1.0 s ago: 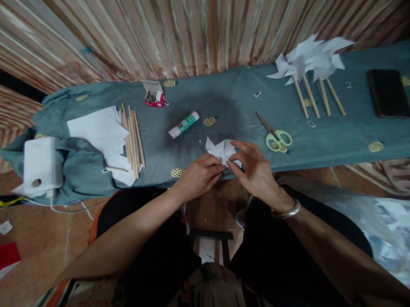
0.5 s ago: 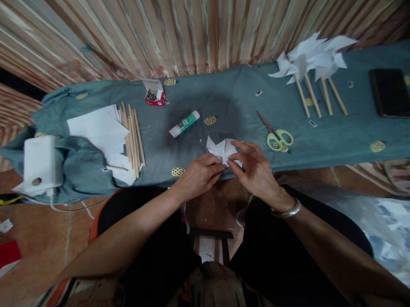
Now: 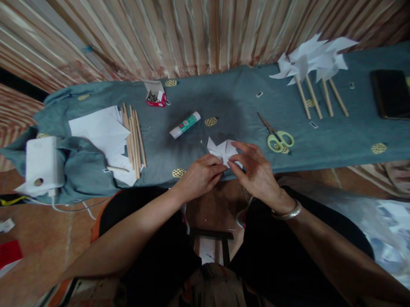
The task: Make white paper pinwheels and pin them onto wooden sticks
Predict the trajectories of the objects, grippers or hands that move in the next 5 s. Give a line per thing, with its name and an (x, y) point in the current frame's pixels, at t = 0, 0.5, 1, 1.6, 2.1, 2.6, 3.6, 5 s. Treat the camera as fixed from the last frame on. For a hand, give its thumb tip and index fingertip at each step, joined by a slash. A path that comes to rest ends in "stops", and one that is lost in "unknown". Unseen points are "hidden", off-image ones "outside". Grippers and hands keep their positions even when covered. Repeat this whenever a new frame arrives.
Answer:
white paper pinwheel without a stick: (224, 153) (223, 153) (224, 154) (224, 154) (223, 154) (223, 154) (218, 152) (217, 141)
left hand: (222, 174)/(229, 172) (222, 173)/(229, 171) (222, 174)/(228, 171) (222, 173)/(229, 170) (223, 173)/(228, 170) (222, 173)/(228, 170) (205, 154)/(204, 151) (223, 151)/(219, 139)
right hand: (231, 162)/(229, 164) (236, 162)/(222, 156) (239, 161)/(226, 157) (237, 161)/(224, 158) (237, 161)/(225, 159) (236, 162)/(223, 158) (228, 158)/(219, 157) (229, 154)/(219, 147)

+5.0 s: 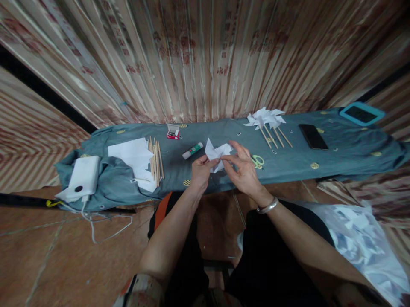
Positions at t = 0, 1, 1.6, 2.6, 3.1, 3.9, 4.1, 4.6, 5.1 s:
right hand: (225, 162)/(218, 159) (226, 155)/(228, 154) (228, 157)/(229, 157) (221, 162)/(223, 164) (221, 166)/(220, 162) (224, 162)/(224, 164) stops

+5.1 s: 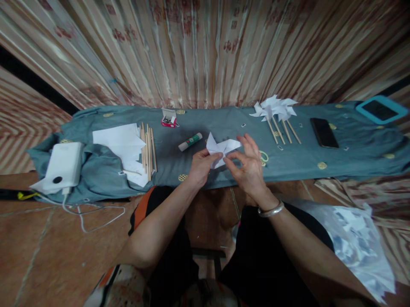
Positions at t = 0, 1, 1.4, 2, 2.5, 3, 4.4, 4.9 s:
white paper pinwheel without a stick: (222, 151) (228, 162) (229, 163) (228, 162) (228, 163) (229, 163) (217, 158) (194, 157)
left hand: (225, 154)/(221, 152) (228, 164)/(226, 159) (230, 168)/(228, 162) (232, 168)/(229, 163) (231, 168)/(229, 163) (231, 169)/(230, 163) (219, 161)/(215, 155) (195, 161)/(190, 153)
right hand: (225, 158)/(225, 161) (240, 167)/(234, 165) (238, 171)/(237, 173) (233, 168)/(234, 170) (232, 168)/(235, 172) (232, 168)/(234, 172) (224, 157)/(228, 145) (203, 157)/(197, 147)

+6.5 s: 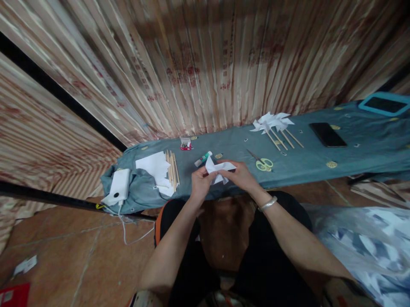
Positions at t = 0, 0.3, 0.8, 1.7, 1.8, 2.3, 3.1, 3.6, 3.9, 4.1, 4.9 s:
white paper pinwheel without a stick: (218, 171) (207, 171) (184, 173) (180, 148) (174, 146) (156, 148) (155, 148) (156, 147) (172, 148) (182, 150) (198, 149)
small metal thumbtack: hidden hidden hidden hidden hidden hidden hidden (184, 142) (192, 146) (198, 147) (217, 160)
left hand: (220, 172)/(217, 167) (209, 174)/(206, 169) (187, 175)/(184, 170) (182, 147)/(179, 150) (176, 146)/(173, 148) (158, 148)/(156, 151) (157, 148)/(155, 149) (158, 147)/(156, 148) (174, 149)/(171, 149) (183, 150)/(180, 148) (201, 150)/(197, 150)
right hand: (218, 171)/(216, 165) (206, 173)/(204, 166) (185, 171)/(187, 166) (194, 152)/(194, 153) (197, 148)/(198, 150) (186, 142)/(181, 144) (184, 145)/(183, 147) (184, 141)/(183, 144) (192, 144)/(194, 148) (198, 145)/(201, 146) (218, 162)/(218, 161)

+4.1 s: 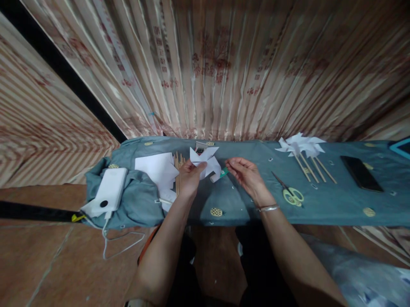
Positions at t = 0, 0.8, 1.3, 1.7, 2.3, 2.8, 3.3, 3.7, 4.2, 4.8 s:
white paper pinwheel without a stick: (206, 162) (226, 166) (228, 166) (230, 167) (239, 173) (241, 176) stops
small metal thumbtack: (226, 163) (240, 179) (242, 179) stops
left hand: (208, 163)/(203, 159) (230, 167)/(224, 165) (230, 167)/(225, 165) (232, 169)/(227, 167) (241, 174)/(236, 167) (246, 179)/(240, 174) (248, 179)/(242, 175) (249, 181)/(242, 176) stops
right hand: (229, 162)/(230, 162) (242, 182)/(240, 180) (243, 189)/(237, 188) (245, 189)/(241, 190) (247, 181)/(248, 180) stops

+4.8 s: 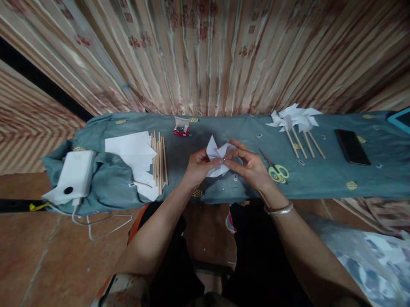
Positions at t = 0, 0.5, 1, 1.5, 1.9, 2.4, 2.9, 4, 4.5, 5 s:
right hand: (224, 163)/(226, 161) (225, 161)/(229, 145) (223, 160)/(227, 144) (223, 161)/(223, 154) (222, 161)/(223, 156) (223, 161)/(222, 157) (222, 160)/(222, 157) (223, 159)/(223, 156) (221, 159)/(222, 157) (219, 157)/(219, 158)

